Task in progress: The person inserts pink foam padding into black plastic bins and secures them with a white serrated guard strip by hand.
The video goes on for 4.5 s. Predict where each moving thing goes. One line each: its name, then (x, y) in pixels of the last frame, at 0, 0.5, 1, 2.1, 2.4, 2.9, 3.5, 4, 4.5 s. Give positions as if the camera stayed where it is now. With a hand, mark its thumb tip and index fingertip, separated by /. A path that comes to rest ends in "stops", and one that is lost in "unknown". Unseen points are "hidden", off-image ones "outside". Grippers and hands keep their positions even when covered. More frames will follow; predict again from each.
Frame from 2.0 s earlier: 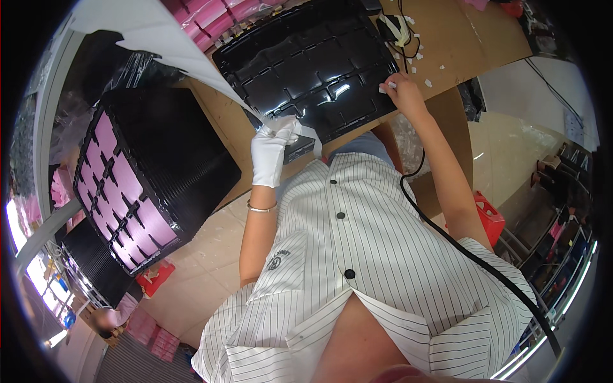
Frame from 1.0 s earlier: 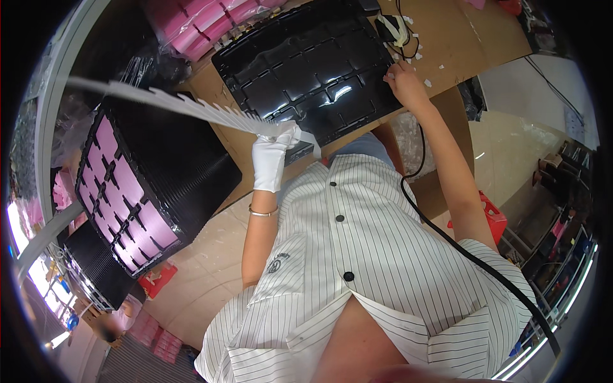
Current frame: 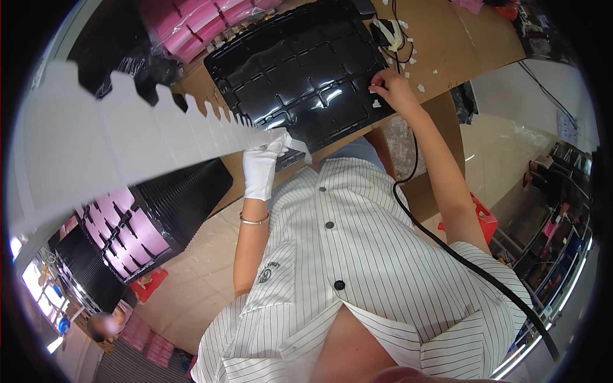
white serrated strip: (148, 137) (149, 147) (150, 137) (217, 88) (137, 45) outside stops
pink slotted foam sheet: (201, 17) (201, 17) (201, 17) (201, 17) (201, 17) outside outside (197, 7) (274, 59)
left hand: (281, 136)/(282, 136) (281, 137)/(282, 135) (280, 136)/(283, 136) (276, 140)/(277, 135) (287, 134)/(286, 122) (295, 125)/(301, 107) (221, 55)/(224, 45) (183, 59)/(191, 50) (260, 122)/(231, 107)
right hand: (373, 86)/(375, 81) (372, 85)/(374, 81) (383, 99)/(385, 97) (427, 127)/(423, 127) (458, 86)/(459, 87) (249, 7)/outside outside outside/(297, 1) (369, 64)/(373, 55)

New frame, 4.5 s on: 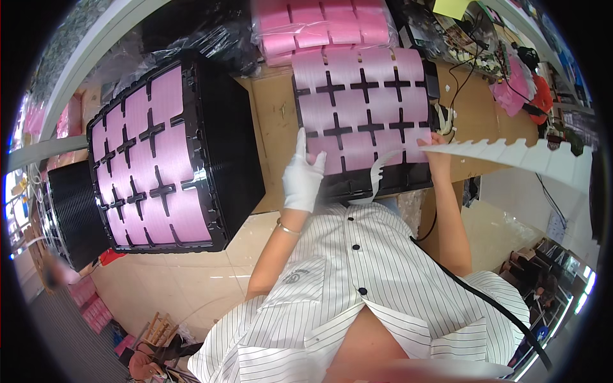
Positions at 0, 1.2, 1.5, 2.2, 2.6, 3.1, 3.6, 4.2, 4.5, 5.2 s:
black plastic tray: (364, 129) (364, 129) (364, 129) (364, 129) (364, 129) (363, 134) (334, 130) (144, 164) stops
pink slotted foam sheet: (362, 110) (363, 132) (359, 131) (361, 131) (363, 132) (362, 133) (339, 128) (142, 164) stops
left hand: (322, 155)/(301, 130) (336, 159)/(333, 147) (359, 114)/(354, 96) (327, 153)/(324, 144) (327, 171)/(324, 137) (310, 176)/(298, 157) (254, 200)/(230, 181) (107, 214)/(90, 215) (226, 188)/(207, 146) (367, 191)/(344, 152)
right hand: (418, 139)/(423, 132) (420, 139)/(422, 135) (378, 104)/(378, 93) (410, 146)/(409, 133) (419, 165)/(414, 139) (434, 168)/(430, 157) (484, 153)/(483, 139) (472, 134)/(469, 121) (448, 129)/(445, 112) (378, 183)/(375, 158)

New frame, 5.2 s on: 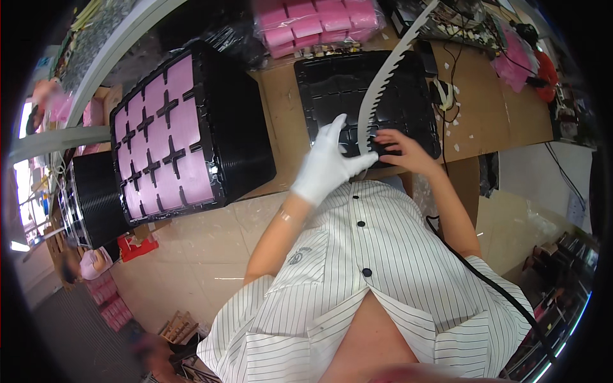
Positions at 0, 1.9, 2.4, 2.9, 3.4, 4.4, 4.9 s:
white serrated strip: (383, 77) (368, 47) (401, 64) (396, 55) (385, 50) (401, 53) (400, 66)
left hand: (365, 151)/(341, 117) (288, 101)/(288, 100) (306, 98)/(305, 96) (314, 97)/(316, 98) (312, 93)/(313, 93) (320, 98)/(320, 97) (332, 110)/(333, 110)
right hand: (383, 155)/(378, 131) (328, 79)/(329, 76) (335, 98)/(330, 100) (333, 113)/(335, 110) (353, 105)/(355, 101) (402, 74)/(403, 71) (360, 110)/(351, 111)

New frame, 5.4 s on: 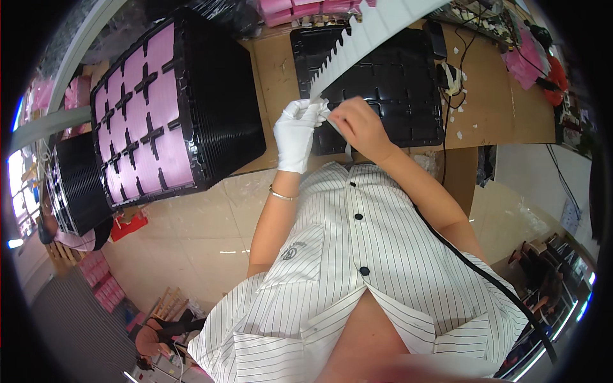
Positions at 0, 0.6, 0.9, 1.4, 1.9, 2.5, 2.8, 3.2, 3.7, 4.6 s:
white serrated strip: (364, 36) (339, 46) (354, 48) (381, 56) (414, 89) (350, 59) (366, 67) (371, 66) (323, 56) (330, 71)
left hand: (315, 104)/(316, 103) (294, 114)/(294, 113) (297, 116)/(296, 114) (327, 124)/(327, 112) (341, 146)/(329, 103) (318, 115)/(306, 124) (320, 119)/(307, 129) (320, 121)/(311, 117) (345, 110)/(345, 94) (355, 112)/(355, 110)
right hand: (332, 119)/(336, 114) (336, 121)/(340, 116) (342, 124)/(344, 118) (338, 139)/(336, 130) (355, 142)/(350, 134) (352, 137)/(344, 129) (350, 143)/(336, 133) (346, 137)/(341, 131) (354, 130)/(354, 125) (366, 125)/(368, 120)

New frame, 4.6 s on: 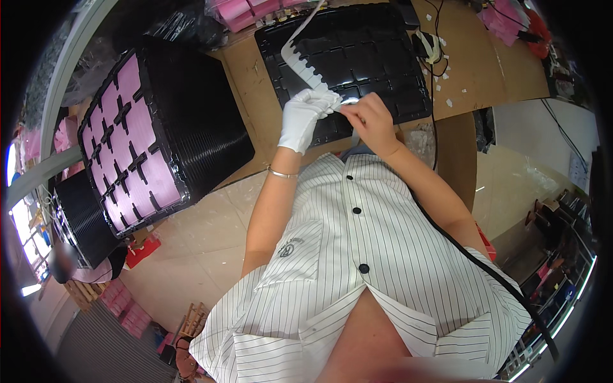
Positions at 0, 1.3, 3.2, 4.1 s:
white serrated strip: (297, 62) (390, 37) (278, 4) (416, 60)
left hand: (331, 98)/(332, 96) (379, 99)/(370, 91) (391, 86)/(382, 81) (322, 114)/(334, 100)
right hand: (346, 110)/(346, 104) (461, 150)/(467, 154) (420, 105)/(434, 102) (350, 127)/(350, 121)

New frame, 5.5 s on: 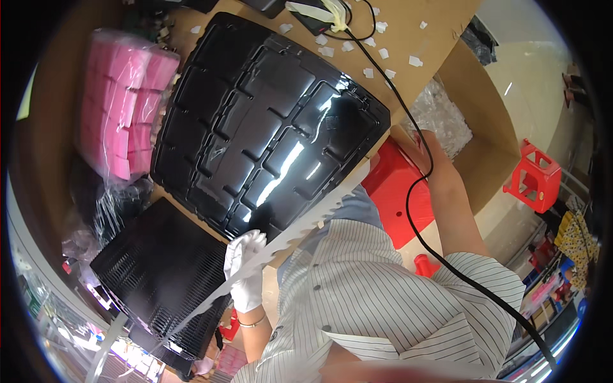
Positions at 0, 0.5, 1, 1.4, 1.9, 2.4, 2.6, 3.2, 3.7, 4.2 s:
white serrated strip: (268, 251) (254, 256) hidden hidden hidden hidden hidden hidden hidden hidden
pink slotted foam sheet: (117, 101) (117, 101) (117, 101) (117, 101) (112, 106) (118, 105) (104, 121) (128, 131) (241, 155) (219, 178)
left hand: (238, 253)/(245, 235) (254, 241)/(247, 217) (204, 201)/(187, 179) (202, 233)/(196, 220) (173, 219)/(170, 205) (159, 177)/(156, 163) (134, 157)/(138, 139) (163, 198)/(164, 191) (254, 235)/(237, 220) (234, 229)/(215, 221)
right hand: (413, 130)/(412, 132) (430, 132)/(436, 135) (280, 29)/(275, 19) (141, 103)/(129, 103) (149, 95)/(137, 93) (145, 91)/(141, 88) (103, 100)/(101, 92) (194, 67)/(202, 42) (362, 102)/(362, 95) (318, 95)/(322, 81)

